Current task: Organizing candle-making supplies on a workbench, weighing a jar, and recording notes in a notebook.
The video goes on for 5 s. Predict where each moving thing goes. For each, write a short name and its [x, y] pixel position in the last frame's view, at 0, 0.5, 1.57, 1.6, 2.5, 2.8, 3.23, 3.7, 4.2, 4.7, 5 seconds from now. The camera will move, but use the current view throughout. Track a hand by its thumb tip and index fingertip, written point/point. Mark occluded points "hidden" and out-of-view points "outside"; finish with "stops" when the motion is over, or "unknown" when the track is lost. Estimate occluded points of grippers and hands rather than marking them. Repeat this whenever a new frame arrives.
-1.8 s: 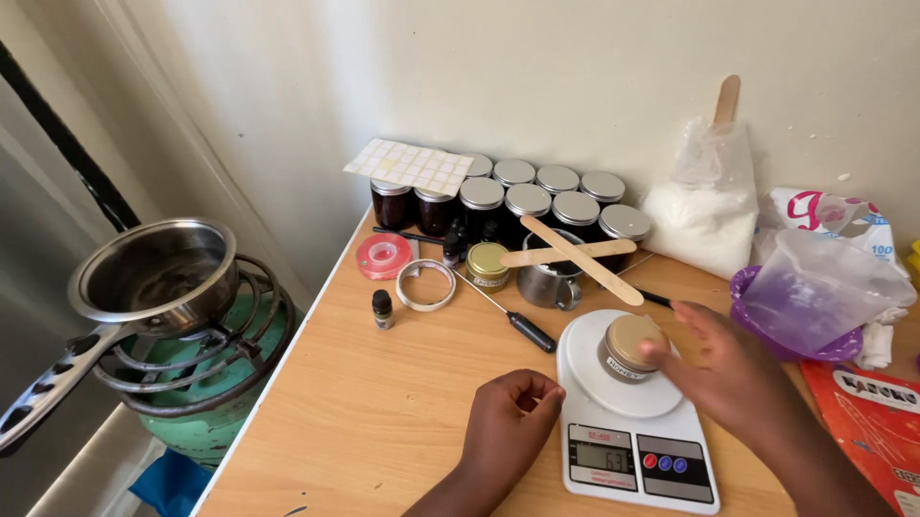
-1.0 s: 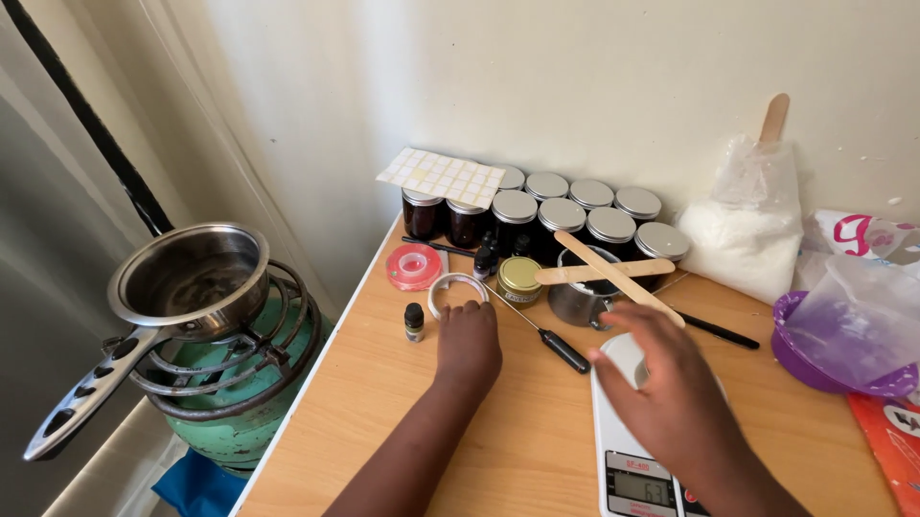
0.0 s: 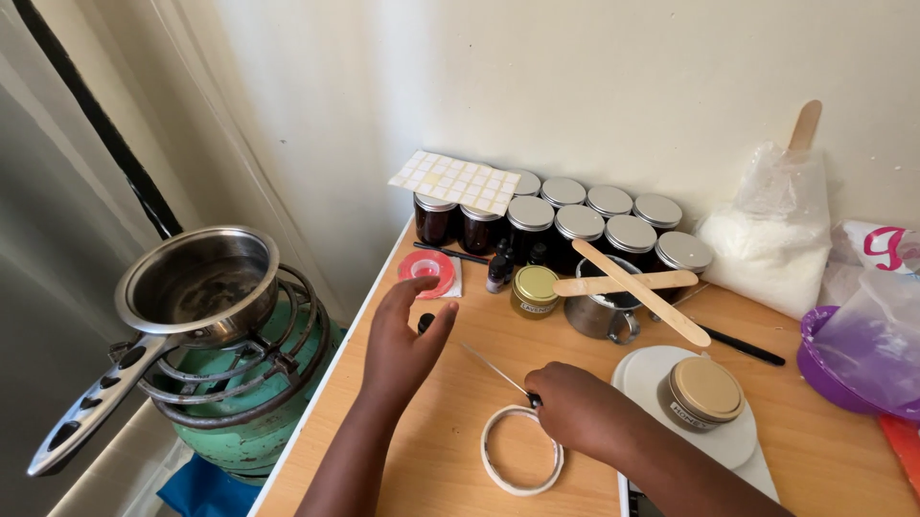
red tape roll: [425, 271] [425, 271] [425, 271] [425, 271] [425, 271] [425, 271] [425, 271] [424, 274] [492, 309] [482, 416] [496, 493]
white paper tissue: [453, 281] [453, 281] [453, 281] [453, 281] [453, 281] [453, 281] [453, 281] [450, 277] [508, 282] [484, 375] [469, 455]
black probe thermometer: [533, 399] [477, 344] stops
left hand: [453, 304]/[438, 284] [472, 335]/[450, 297] [430, 306]/[439, 300] [430, 306]/[439, 300] [400, 298]/[424, 298] [420, 298]/[405, 287] [413, 299]/[417, 291] [421, 292]/[415, 284] [459, 323]/[438, 321] [422, 293]/[421, 315] [420, 292]/[417, 325]
right hand: [549, 401]/[548, 416] [491, 313]/[497, 278] [488, 316]/[518, 271] [489, 316]/[518, 271] [492, 318]/[509, 270] [446, 300]/[458, 299] [437, 277]/[447, 287] [436, 277]/[449, 289] [506, 305]/[516, 298] [494, 382]/[493, 384] [492, 454]/[494, 452]

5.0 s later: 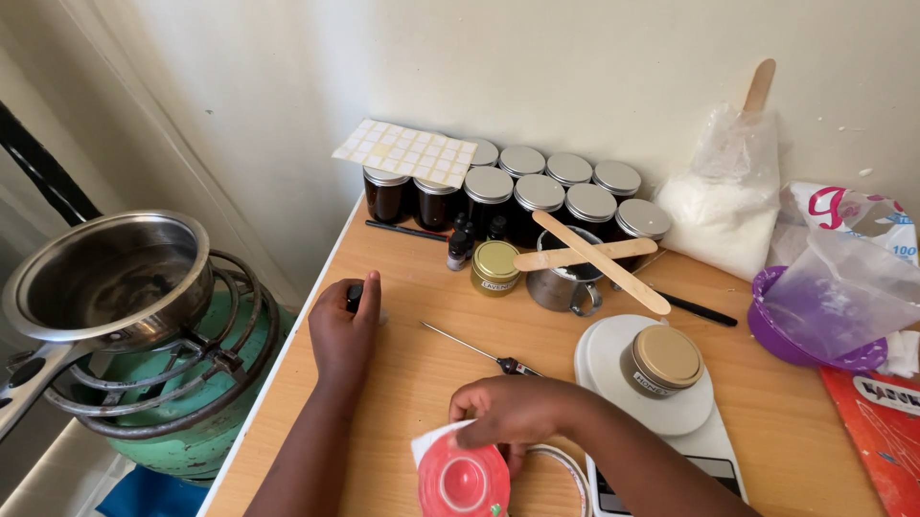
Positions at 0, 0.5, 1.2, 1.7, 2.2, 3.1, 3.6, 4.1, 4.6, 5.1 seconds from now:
small jar with gold lid: [494, 267] [494, 267] [478, 273] [469, 282] [422, 279] [375, 245] [368, 234] stops
left hand: [373, 275]/[372, 311] [373, 277]/[371, 298] [370, 277]/[368, 299] [363, 277]/[366, 300] [358, 275]/[364, 298] [353, 276]/[360, 300] [355, 276]/[363, 297] [371, 279]/[371, 296] [386, 288]/[380, 305] [385, 287]/[379, 308]
right hand: [457, 441]/[461, 438] [473, 306]/[479, 273] [476, 289]/[495, 252] [464, 297]/[481, 262] [409, 290]/[441, 253] [353, 254]/[393, 222] [353, 238]/[381, 219] [490, 271]/[496, 252] [657, 396]/[628, 328] [668, 404]/[625, 337]

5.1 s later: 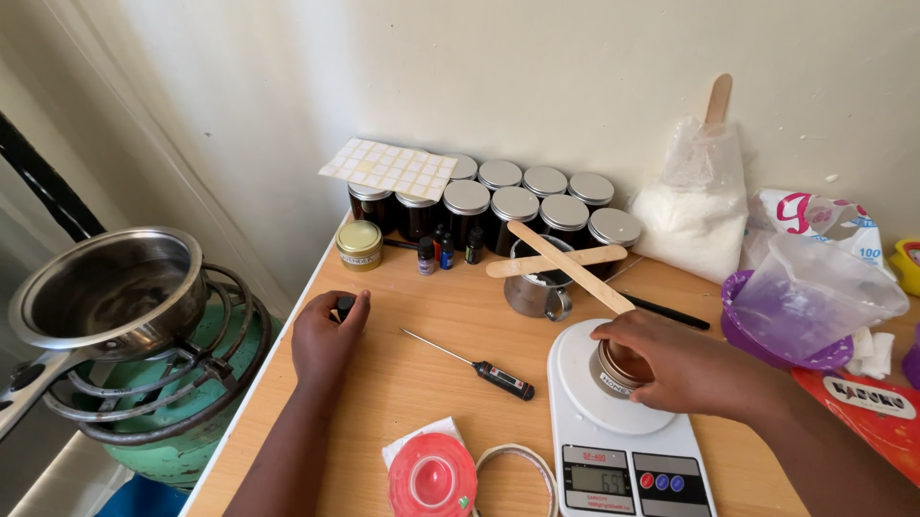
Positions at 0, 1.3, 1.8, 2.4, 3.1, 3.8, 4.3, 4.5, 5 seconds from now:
small jar with tan lid: [621, 369] [497, 286] [376, 273] [348, 291] [349, 287] [356, 286] [346, 276] stops
small black-capped oil bottle: [344, 307] [351, 303] [324, 305] [320, 305] [317, 304] stops
left hand: [365, 294]/[360, 314] [361, 291]/[360, 307] [323, 286]/[329, 307] [317, 285]/[324, 304] stops
right hand: [635, 402]/[595, 338] [525, 322]/[487, 262] [397, 305]/[368, 262] [371, 321]/[338, 289] [365, 303]/[374, 245] [357, 316]/[389, 256] [349, 305]/[382, 246] [346, 305]/[378, 245] [344, 305]/[372, 249]

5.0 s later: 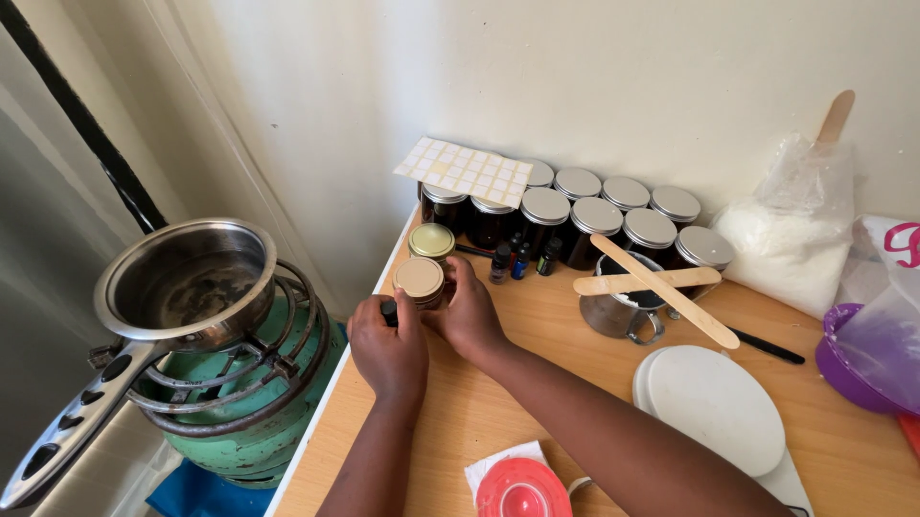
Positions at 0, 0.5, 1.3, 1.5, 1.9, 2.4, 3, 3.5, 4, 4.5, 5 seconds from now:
red tape roll: [523, 495] [523, 495] [520, 510] [522, 510] [523, 438] [553, 385] [568, 394] [651, 196] [624, 214] [639, 218] [639, 218]
white paper tissue: [499, 461] [499, 461] [493, 469] [497, 466] [510, 388] [553, 332] [526, 362] [519, 384] [521, 388] [544, 383] [560, 398]
small black-capped oil bottle: [388, 312] [392, 312] [450, 336] [441, 332] [448, 334] [450, 339] stops
left hand: [397, 293]/[400, 313] [399, 294]/[403, 315] [475, 320]/[454, 352] [464, 317]/[442, 352] [474, 322]/[463, 342] [500, 337]/[517, 328] [521, 363]/[535, 364] [488, 357]/[500, 357] [484, 325]/[477, 373] [525, 381]/[526, 365] [558, 402]/[534, 400]
right hand: [420, 315]/[447, 258] [426, 315]/[448, 250] [534, 487]/[527, 463] [522, 514]/[517, 456] [530, 433]/[527, 411] [564, 375]/[556, 346] [574, 378]/[552, 341] [676, 187]/[677, 184] [639, 207]/[650, 212] [562, 376]/[557, 362] [572, 404]/[558, 385]

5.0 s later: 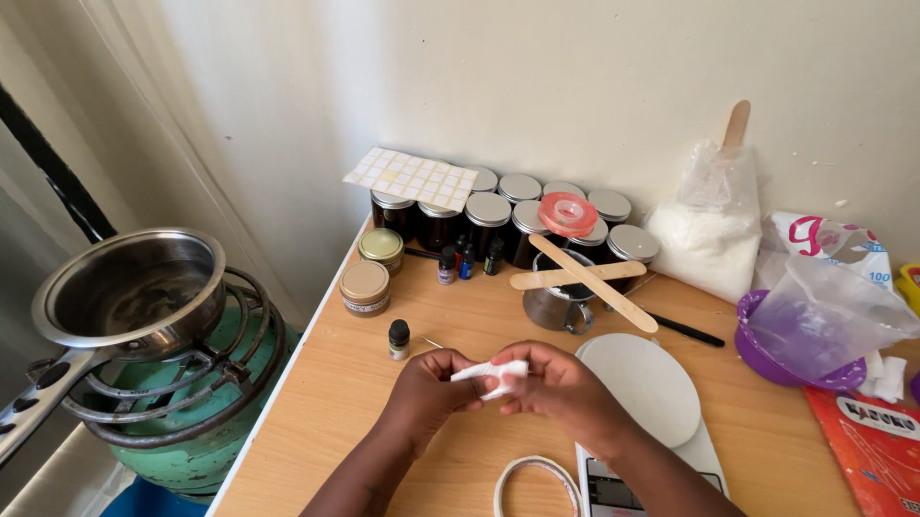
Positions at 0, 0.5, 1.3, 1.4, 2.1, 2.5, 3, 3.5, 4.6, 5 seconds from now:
thin white tape ring: [538, 494] [533, 493] [352, 427] [342, 420] [352, 433] [317, 394] stops
white paper tissue: [492, 376] [544, 377] [398, 418] [386, 414] [392, 407] stops
black probe thermometer: [434, 345] [434, 345] [434, 345] [434, 345] [478, 369] [442, 333] [412, 327] [424, 335] stops
small black-capped oil bottle: [398, 339] [398, 339] [398, 339] [398, 339] [398, 339] [398, 339] [383, 328] stops
white digital kitchen scale: [648, 427] [648, 427] [648, 427] [648, 427] [648, 427] [648, 427] [648, 427] [648, 427] [705, 452] [767, 456]
left hand: [494, 383]/[473, 383] [535, 476]/[512, 441] [367, 395]/[378, 390] [361, 390]/[371, 385] [391, 431]/[389, 405] [410, 347]/[372, 321] [399, 333]/[385, 309] [402, 319]/[361, 286] [629, 398]/[604, 384] [662, 395]/[638, 381]
right hand: [504, 382]/[494, 367] [547, 371]/[558, 372] [413, 414]/[425, 392] [398, 410]/[414, 395] [483, 379]/[488, 377] [425, 343]/[446, 326] [421, 343]/[414, 325] [472, 380]/[468, 392] [727, 414]/[720, 394] [757, 407]/[752, 390]

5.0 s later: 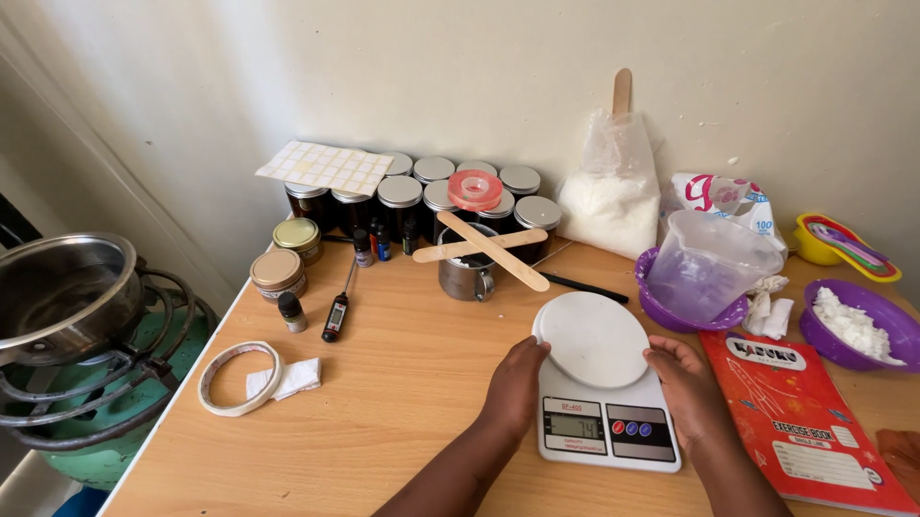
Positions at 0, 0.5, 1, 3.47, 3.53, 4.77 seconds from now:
red exercise book: [801, 419] [801, 419] [801, 419] [757, 409] [698, 408] [411, 453]
left hand: [542, 344]/[536, 337] [500, 327]/[500, 338] [494, 325]/[495, 340] [462, 376]/[474, 372] [457, 368]/[469, 366] [328, 316]/[330, 369]
right hand: [648, 352]/[648, 338] [659, 348]/[659, 330] [659, 349]/[658, 332] [792, 387]/[772, 375] [757, 385]/[738, 373] [544, 405]/[532, 374]

